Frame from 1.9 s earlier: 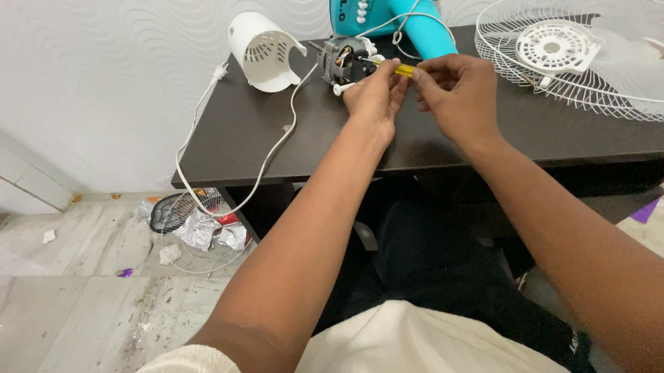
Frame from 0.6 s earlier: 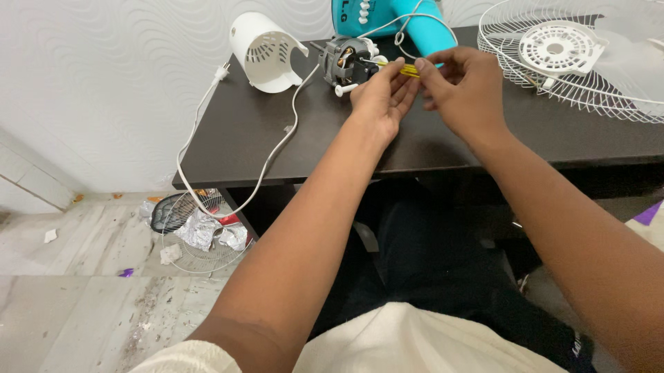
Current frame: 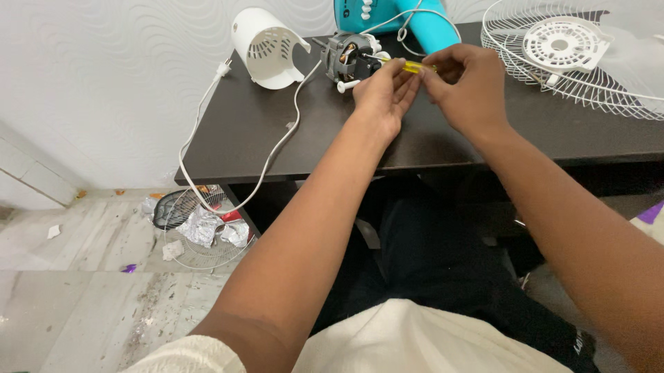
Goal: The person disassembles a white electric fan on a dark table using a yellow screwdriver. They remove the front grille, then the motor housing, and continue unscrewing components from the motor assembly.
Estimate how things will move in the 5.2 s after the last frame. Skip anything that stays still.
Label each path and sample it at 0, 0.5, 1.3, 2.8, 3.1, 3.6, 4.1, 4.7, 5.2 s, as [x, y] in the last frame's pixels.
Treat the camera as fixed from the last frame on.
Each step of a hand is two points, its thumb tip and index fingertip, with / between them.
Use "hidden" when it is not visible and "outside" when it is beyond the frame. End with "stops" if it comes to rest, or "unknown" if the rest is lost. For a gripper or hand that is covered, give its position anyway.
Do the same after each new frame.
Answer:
yellow screwdriver: [408, 66] [408, 73] [327, 66] [339, 68] stops
small metal screw: hidden hidden hidden hidden [458, 100] [474, 77] stops
left hand: [401, 58]/[402, 65] [401, 64]/[404, 70] [344, 71]/[334, 68] [352, 76]/[344, 69] [354, 75]/[344, 68] [356, 75]/[346, 68] [357, 76]/[347, 68] [355, 78]/[345, 70] [355, 81]/[346, 72]
right hand: [427, 73]/[427, 64] [427, 65]/[427, 67] [362, 54]/[375, 52] [446, 104]/[447, 95] [464, 100]/[465, 92] [482, 78]/[483, 75] [484, 67]/[485, 65] [488, 70]/[483, 72] [479, 81]/[476, 71]

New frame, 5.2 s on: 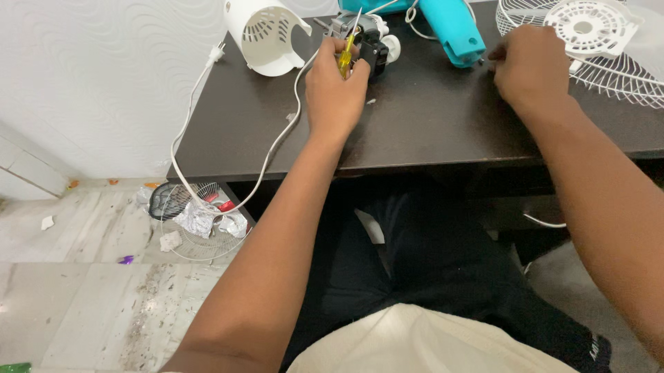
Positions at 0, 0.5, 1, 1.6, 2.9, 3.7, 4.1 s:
yellow screwdriver: [347, 53] [348, 53] [392, 39] [418, 49] [448, 23] [422, 68] [425, 63]
grey metal fan motor: [364, 44] [366, 43] [355, 32] [363, 41] [395, 50] [374, 45] [372, 40]
left hand: [361, 65]/[351, 55] [361, 53]/[353, 53] [402, 45]/[398, 43] [361, 68]/[347, 51] [391, 82]/[381, 17] [389, 70]/[356, 20] [389, 65]/[350, 19]
right hand: [495, 64]/[492, 54] [499, 44]/[498, 37] [385, 95]/[377, 73] [431, 47]/[415, 67] [447, 35]/[435, 41] [432, 66]/[430, 68] [432, 59]/[428, 64]

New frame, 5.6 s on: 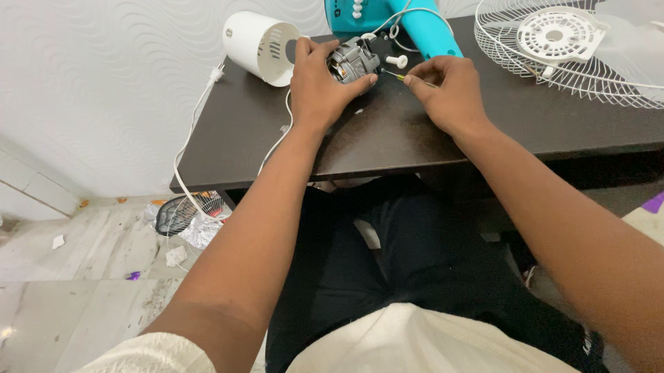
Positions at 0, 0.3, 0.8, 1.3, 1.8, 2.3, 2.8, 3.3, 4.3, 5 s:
yellow screwdriver: [403, 79] [419, 82] [405, 96] [411, 36] [398, 37] [397, 39] [407, 88] [407, 98] stops
left hand: [373, 82]/[336, 45] [372, 81]/[336, 43] [367, 89]/[343, 41] [364, 95]/[347, 39] [363, 97]/[349, 44] [364, 95]/[350, 41] [404, 79]/[411, 96] [406, 85]/[401, 104] stops
right hand: [409, 80]/[415, 76] [408, 86]/[407, 72] [409, 100]/[404, 88] [414, 25]/[425, 12] [401, 26]/[406, 12] [397, 16]/[403, 11] [422, 89]/[421, 86] [410, 105]/[414, 98] stops

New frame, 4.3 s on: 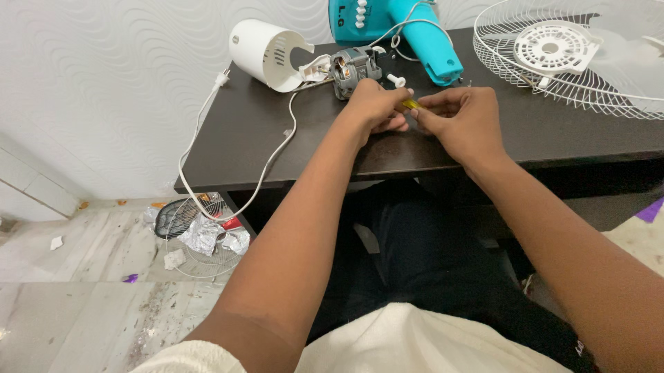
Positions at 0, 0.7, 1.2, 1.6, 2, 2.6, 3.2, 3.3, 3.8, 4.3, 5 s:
yellow screwdriver: [410, 104] [410, 104] [403, 103] [407, 106] [408, 103] [409, 103] [410, 90] [409, 90] [399, 90] stops
left hand: [408, 92]/[402, 111] [411, 90]/[403, 112] [402, 89]/[397, 106] [405, 92]/[400, 108] [407, 88]/[400, 107] [404, 87]/[395, 107] [370, 86]/[353, 44] stops
right hand: [415, 112]/[419, 103] [415, 114]/[418, 102] [412, 105]/[416, 99] [405, 113]/[416, 96] [405, 110]/[417, 101] [411, 111]/[413, 98] [420, 95]/[418, 73] [418, 97]/[416, 75] [397, 93]/[403, 88] [400, 99]/[397, 86] [405, 98]/[397, 76]

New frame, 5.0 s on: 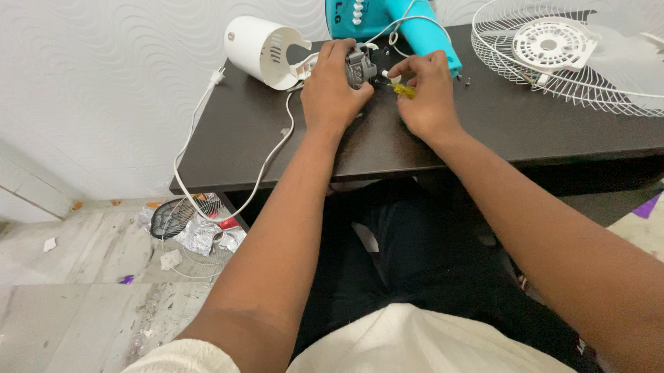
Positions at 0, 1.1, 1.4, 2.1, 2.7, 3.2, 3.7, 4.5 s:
yellow screwdriver: [402, 90] [399, 92] [400, 86] [398, 84] [401, 93] [403, 99] [400, 102] [396, 105]
left hand: [366, 85]/[352, 42] [366, 87]/[352, 43] [366, 87]/[352, 44] [367, 87]/[353, 44] [367, 86]/[354, 43] [366, 86]/[354, 43] [393, 84]/[385, 92] [391, 96]/[385, 103]
right hand: [403, 96]/[395, 74] [388, 94]/[392, 87] [400, 88]/[393, 74] [398, 89]/[396, 78] [386, 101]/[380, 93] [404, 108]/[397, 93] [401, 96]/[409, 96] [398, 117]/[403, 109]

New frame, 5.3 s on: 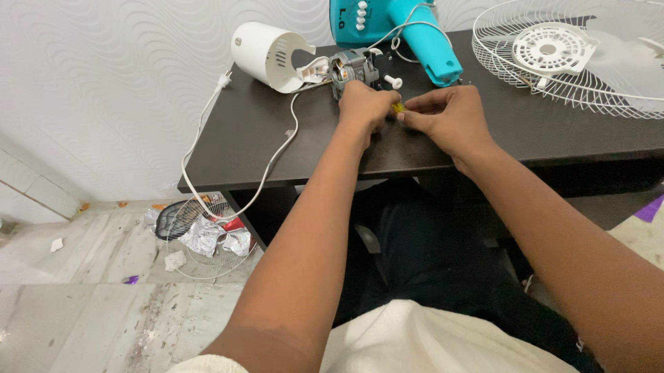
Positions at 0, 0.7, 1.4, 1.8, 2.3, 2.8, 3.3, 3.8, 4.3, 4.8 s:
yellow screwdriver: [397, 107] [393, 103] [394, 104] [393, 102] [399, 101] [399, 104] [398, 87] [405, 54] [394, 52] [393, 51]
left hand: [397, 96]/[387, 108] [394, 94]/[389, 101] [395, 92]/[392, 104] [394, 90]/[390, 103] [396, 87]/[389, 103] [396, 86]/[392, 101] [377, 70]/[360, 57] [366, 98]/[342, 52] stops
right hand: [400, 119]/[405, 109] [401, 111]/[410, 103] [395, 115]/[409, 105] [397, 110]/[410, 102] [392, 110]/[409, 96] [397, 116]/[407, 98] [402, 92]/[405, 79] [413, 31]/[413, 38] [397, 32]/[401, 33] [396, 32]/[398, 35]

